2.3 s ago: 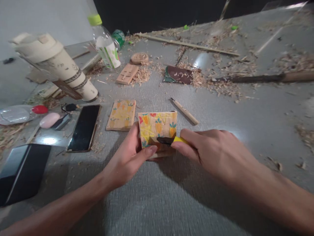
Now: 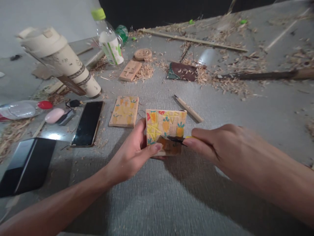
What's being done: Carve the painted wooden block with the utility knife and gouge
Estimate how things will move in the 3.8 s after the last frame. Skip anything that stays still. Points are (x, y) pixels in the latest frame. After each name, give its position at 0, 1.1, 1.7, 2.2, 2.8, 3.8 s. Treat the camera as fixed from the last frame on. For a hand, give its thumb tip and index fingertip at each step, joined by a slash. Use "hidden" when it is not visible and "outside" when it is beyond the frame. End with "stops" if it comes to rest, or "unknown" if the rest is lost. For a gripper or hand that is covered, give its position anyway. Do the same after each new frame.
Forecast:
carrot-painted wooden block: (166, 132) (159, 129) (161, 131) (161, 131) (161, 131) (157, 124)
yellow and black utility knife: (189, 139) (200, 125) (198, 110) (198, 110) (198, 110) (180, 139)
left hand: (164, 143)/(162, 119) (162, 137)/(156, 118) (162, 138)/(156, 117) (163, 139)/(156, 119) (164, 139)/(156, 119) (160, 137)/(150, 115)
right hand: (183, 140)/(196, 151) (191, 125)/(212, 136) (196, 107)/(209, 122) (195, 108)/(209, 122) (194, 108)/(207, 123) (174, 139)/(186, 154)

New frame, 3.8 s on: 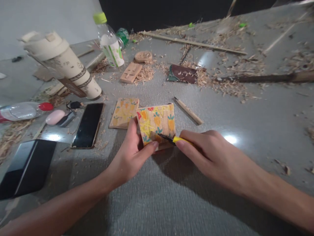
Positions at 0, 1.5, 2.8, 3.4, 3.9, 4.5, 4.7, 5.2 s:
carrot-painted wooden block: (157, 127) (155, 127) (154, 125) (146, 121) stops
yellow and black utility knife: (180, 141) (177, 147) (187, 135) (185, 142) (183, 144) (182, 144) (180, 145) (179, 146)
left hand: (160, 139)/(150, 117) (159, 138)/(147, 117) (157, 136)/(148, 115) (158, 138)/(137, 110) (162, 143)/(124, 102) (164, 141)/(128, 97) (163, 140)/(127, 98) (161, 139)/(126, 100)
right hand: (174, 141)/(186, 156) (176, 145)/(188, 169) (179, 137)/(192, 147) (178, 147)/(191, 148) (176, 149)/(189, 151) (176, 150)/(190, 153) (176, 151)/(190, 155) (176, 151)/(190, 158)

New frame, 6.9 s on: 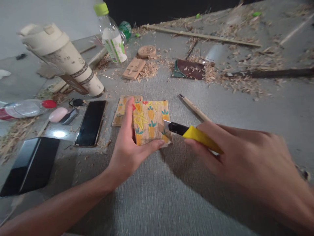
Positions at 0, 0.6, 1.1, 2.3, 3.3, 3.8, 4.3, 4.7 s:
yellow and black utility knife: (196, 134) (191, 144) (192, 145) (191, 144) (190, 145) (193, 138) (190, 143) (188, 145)
left hand: (165, 140)/(131, 97) (166, 143)/(130, 96) (167, 145)/(131, 96) (170, 144)/(131, 96) (164, 145)/(133, 95) (163, 143)/(133, 96) (159, 138)/(154, 112) (161, 144)/(154, 123)
right hand: (190, 141)/(205, 145) (184, 150)/(200, 153) (185, 150)/(199, 154) (185, 149)/(202, 154) (183, 151)/(199, 155) (187, 144)/(204, 150) (184, 148)/(200, 152) (181, 152)/(196, 154)

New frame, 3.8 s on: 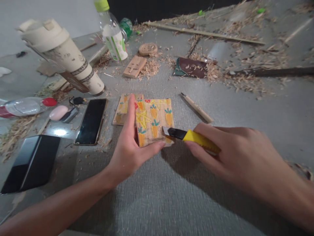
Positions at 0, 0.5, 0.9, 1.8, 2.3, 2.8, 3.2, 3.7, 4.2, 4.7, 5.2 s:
carrot-painted wooden block: (154, 123) (152, 121) (149, 122) (148, 121) (146, 120) (147, 119) (148, 119) (150, 122) (148, 120) (150, 123) (152, 125)
yellow and black utility knife: (194, 138) (191, 142) (190, 145) (187, 148) (185, 150) (184, 149) (189, 142) (188, 148) (187, 148) (192, 130) (194, 130)
left hand: (164, 142)/(134, 94) (160, 137)/(155, 111) (162, 143)/(155, 122) (169, 145)/(154, 123) (166, 141)/(151, 126) (166, 141)/(151, 128) (160, 138)/(151, 127) (159, 141)/(153, 128) (164, 141)/(150, 130) (154, 132)/(152, 131) (154, 133)/(155, 114)
right hand: (188, 144)/(205, 149) (185, 147)/(201, 151) (182, 151)/(197, 153) (182, 156)/(197, 159) (184, 156)/(198, 163) (185, 154)/(197, 162) (188, 148)/(202, 155) (184, 153)/(198, 157) (186, 153)/(200, 160) (187, 136)/(202, 142) (186, 134)/(201, 141)

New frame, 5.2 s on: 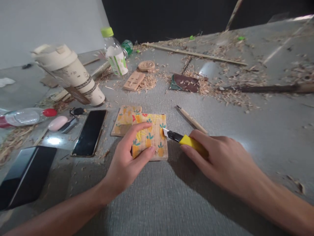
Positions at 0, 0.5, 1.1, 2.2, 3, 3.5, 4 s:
yellow and black utility knife: (189, 142) (186, 147) (183, 162) (183, 162) (182, 162) (182, 162) (187, 150)
left hand: (151, 145)/(152, 126) (146, 146)/(150, 129) (145, 146)/(148, 129) (145, 141)/(146, 127) (153, 145)/(146, 127) (143, 134)/(141, 116) (150, 141)/(143, 121)
right hand: (182, 145)/(197, 152) (178, 152)/(192, 155) (174, 170)/(188, 167) (175, 170)/(188, 167) (175, 170)/(187, 167) (175, 170)/(187, 167) (177, 156)/(191, 159)

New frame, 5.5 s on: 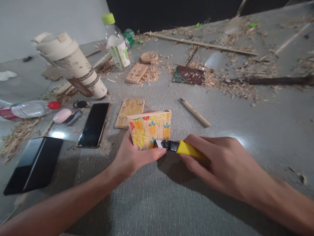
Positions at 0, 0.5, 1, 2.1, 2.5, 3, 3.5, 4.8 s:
yellow and black utility knife: (187, 149) (187, 150) (186, 150) (181, 150) (181, 150) (188, 148) (183, 150) (179, 150)
left hand: (168, 148)/(161, 127) (169, 151)/(155, 115) (169, 149)/(161, 125) (167, 146)/(161, 132) (168, 148)/(162, 130) (167, 146)/(160, 130) (166, 147)/(163, 132) (168, 146)/(161, 130)
right hand: (180, 155)/(193, 158) (182, 156)/(193, 159) (181, 156)/(193, 160) (175, 155)/(188, 161) (175, 153)/(189, 160) (179, 150)/(195, 163) (177, 154)/(190, 162) (174, 154)/(188, 161)

